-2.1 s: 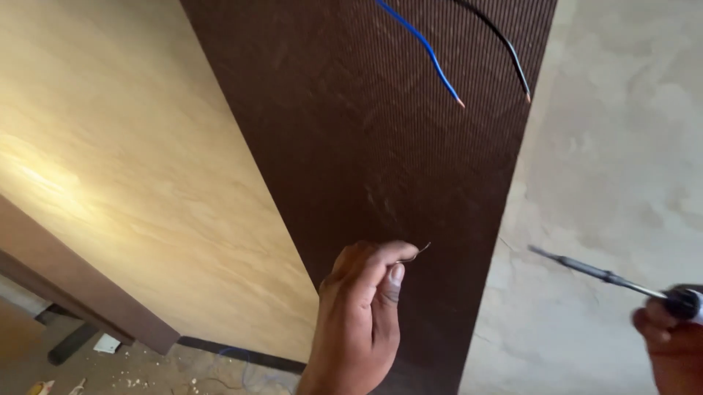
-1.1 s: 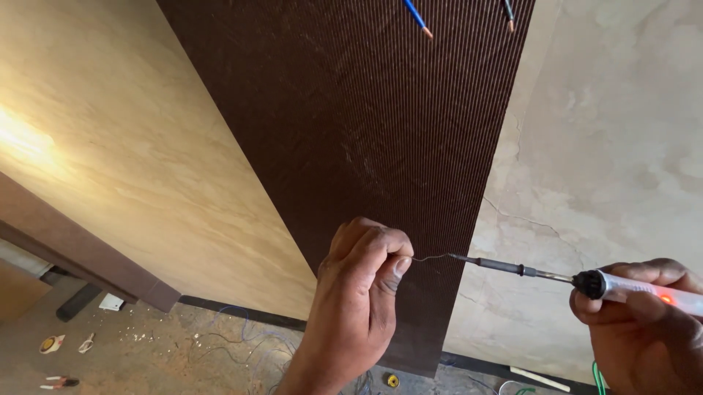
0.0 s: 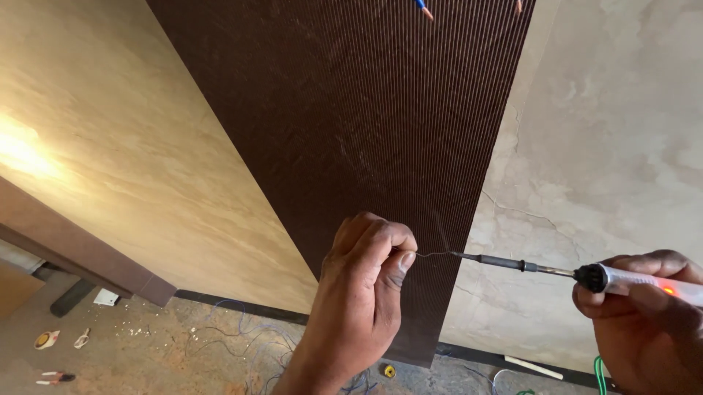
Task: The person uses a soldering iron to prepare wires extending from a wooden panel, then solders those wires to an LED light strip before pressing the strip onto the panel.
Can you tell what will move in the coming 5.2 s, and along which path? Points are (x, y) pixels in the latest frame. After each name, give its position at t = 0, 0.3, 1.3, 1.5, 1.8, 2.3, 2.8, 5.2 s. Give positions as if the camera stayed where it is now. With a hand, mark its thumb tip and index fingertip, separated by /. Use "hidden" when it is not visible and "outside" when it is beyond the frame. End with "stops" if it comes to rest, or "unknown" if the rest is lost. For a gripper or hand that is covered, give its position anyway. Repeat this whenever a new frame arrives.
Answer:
blue wire: (423, 7) (423, 7) (423, 7) (423, 7) (423, 7) (423, 7) (423, 7) outside
black wire: (518, 5) (518, 5) (518, 5) (518, 5) (518, 5) (518, 5) (518, 5) outside
left hand: (407, 249)/(405, 255) (408, 250)/(407, 256) (408, 251)/(407, 257) (411, 253)/(408, 258) (414, 254)/(410, 259) (414, 254)/(410, 260) (412, 252)/(410, 260) (412, 13)/(372, 109)

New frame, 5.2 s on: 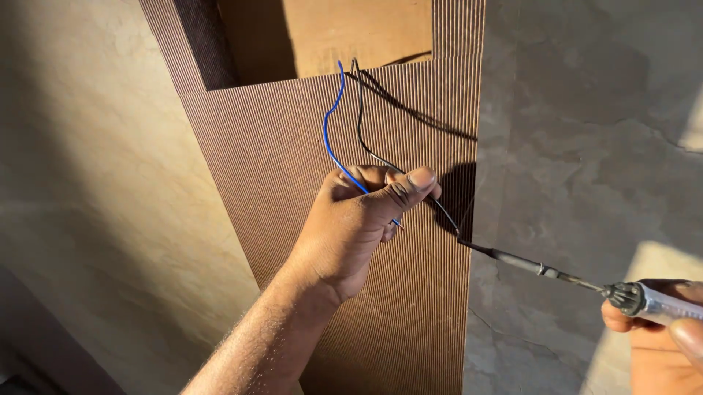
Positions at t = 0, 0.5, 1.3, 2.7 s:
soldering iron: hidden hidden (648, 270) (643, 288)
blue wire: (328, 148) (335, 140) (329, 138) (347, 138)
black wire: (373, 155) (379, 147) (375, 141) (392, 148)
left hand: (426, 177)/(412, 207) (430, 170)/(423, 193) (427, 164)/(391, 199) (443, 161)/(413, 191)

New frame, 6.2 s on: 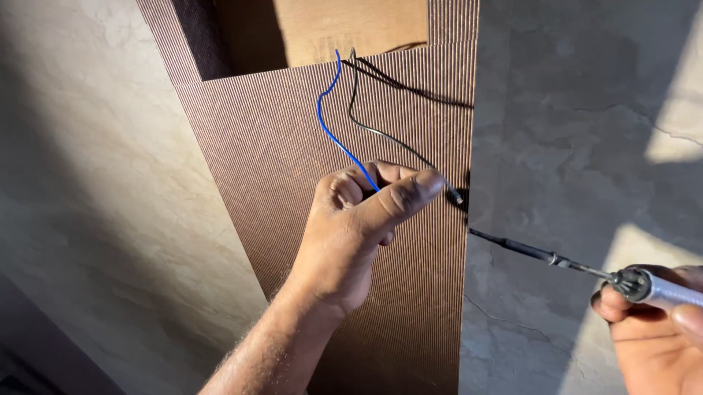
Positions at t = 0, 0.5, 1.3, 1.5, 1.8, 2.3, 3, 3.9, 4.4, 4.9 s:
soldering iron: (632, 283) (607, 289) (627, 274) (625, 279) (621, 276) (618, 270) (617, 272) (627, 284) (610, 296) (614, 293)
blue wire: (327, 132) (316, 139) (338, 137) (350, 133) (351, 132) (353, 131) (355, 130) (345, 130) stops
black wire: (379, 132) (362, 139) (372, 150) (381, 149) (384, 149) (390, 148) (386, 148) (387, 147) (380, 146) (377, 147)
left hand: (426, 184)/(417, 203) (420, 182)/(410, 194) (431, 198)/(411, 210) (437, 201)/(419, 211) (438, 203)/(423, 211) (438, 209)/(423, 223) (435, 209)/(426, 220) (438, 202)/(430, 214) (433, 198)/(420, 221) (431, 199)/(422, 212)
right hand: (685, 316)/(677, 311) (662, 301)/(635, 304) (683, 309)/(673, 310) (684, 309)/(671, 301) (676, 307)/(669, 295) (678, 296)/(667, 289) (676, 295)/(670, 288) (659, 310)/(655, 301) (638, 331)/(654, 314) (639, 317)/(646, 301)

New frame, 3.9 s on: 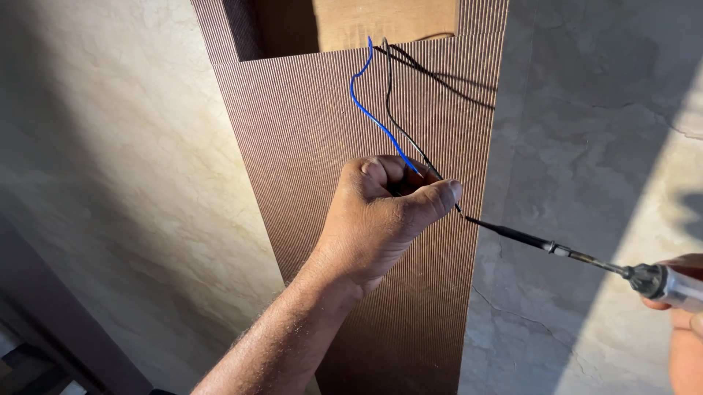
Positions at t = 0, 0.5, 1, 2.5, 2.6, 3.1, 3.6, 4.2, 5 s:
soldering iron: (646, 280) (626, 291) (631, 289) (603, 235) (602, 235) (598, 238) (609, 234) (627, 247) (543, 243)
blue wire: (361, 108) (361, 108) (361, 108) (361, 108) (361, 108) (361, 108) (359, 107) (355, 108) (336, 113)
black wire: (400, 128) (393, 127) (390, 128) (390, 129) (390, 131) (394, 135) (385, 125) (386, 126) (379, 139)
left hand: (452, 188)/(443, 201) (447, 183)/(432, 208) (445, 185)/(435, 198) (440, 190)/(424, 202) (440, 192)/(424, 203) (443, 196)/(427, 207) (437, 180)/(393, 210) (407, 162)/(393, 188) (409, 177)/(391, 199)
right hand: (679, 308)/(675, 298) (655, 328)/(673, 311) (657, 314)/(665, 298) (657, 237)/(636, 257) (655, 238)/(635, 259) (654, 242)/(630, 259) (660, 244)/(631, 259) (667, 272)/(650, 277) (585, 245)/(560, 247)

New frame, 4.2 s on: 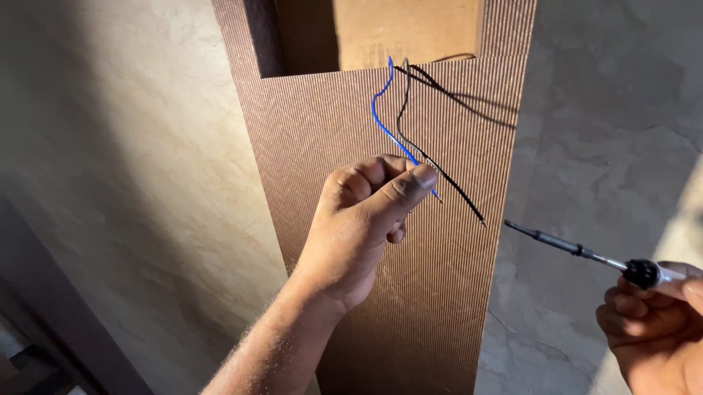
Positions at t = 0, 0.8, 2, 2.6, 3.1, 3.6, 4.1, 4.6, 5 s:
soldering iron: (641, 273) (555, 263) (572, 267) (645, 304) (625, 301) (600, 296) (570, 291) (584, 299) (576, 301)
blue wire: (380, 124) (363, 128) (364, 128) (379, 141) (378, 148) (380, 151) (384, 151) (387, 152) (391, 151)
black wire: (408, 142) (400, 153) (410, 156) (411, 164) stops
left hand: (426, 176)/(411, 200) (426, 191)/(409, 211) (433, 203)/(423, 213) (420, 198)/(426, 207) (411, 204)/(404, 198) (410, 208)/(405, 207) (414, 211)/(409, 210) (419, 211)/(412, 214) (423, 212)/(416, 215)
right hand: (682, 301)/(664, 306) (597, 268)/(572, 269) (614, 269)/(578, 263) outside/(681, 317) unknown

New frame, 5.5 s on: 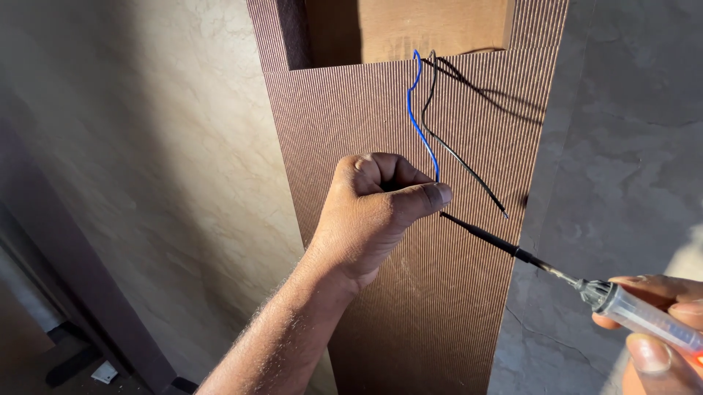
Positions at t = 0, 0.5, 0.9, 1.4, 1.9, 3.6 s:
soldering iron: (598, 294) (624, 304) (650, 313) (640, 317) (636, 314) (623, 312)
thin solder wire: hidden (427, 214) (455, 229) (465, 236) stops
blue wire: (416, 126) (439, 105) stops
left hand: (443, 195)/(434, 198) (405, 195)/(413, 183) (438, 230)/(437, 227) (445, 232)/(445, 229) (448, 232)/(450, 229) (449, 231)/(451, 230)
right hand: (633, 326)/(661, 303) (655, 337)/(666, 333) (699, 340)/(671, 346) (699, 342)/(673, 353) (694, 333)/(678, 353) (680, 332)/(675, 341)

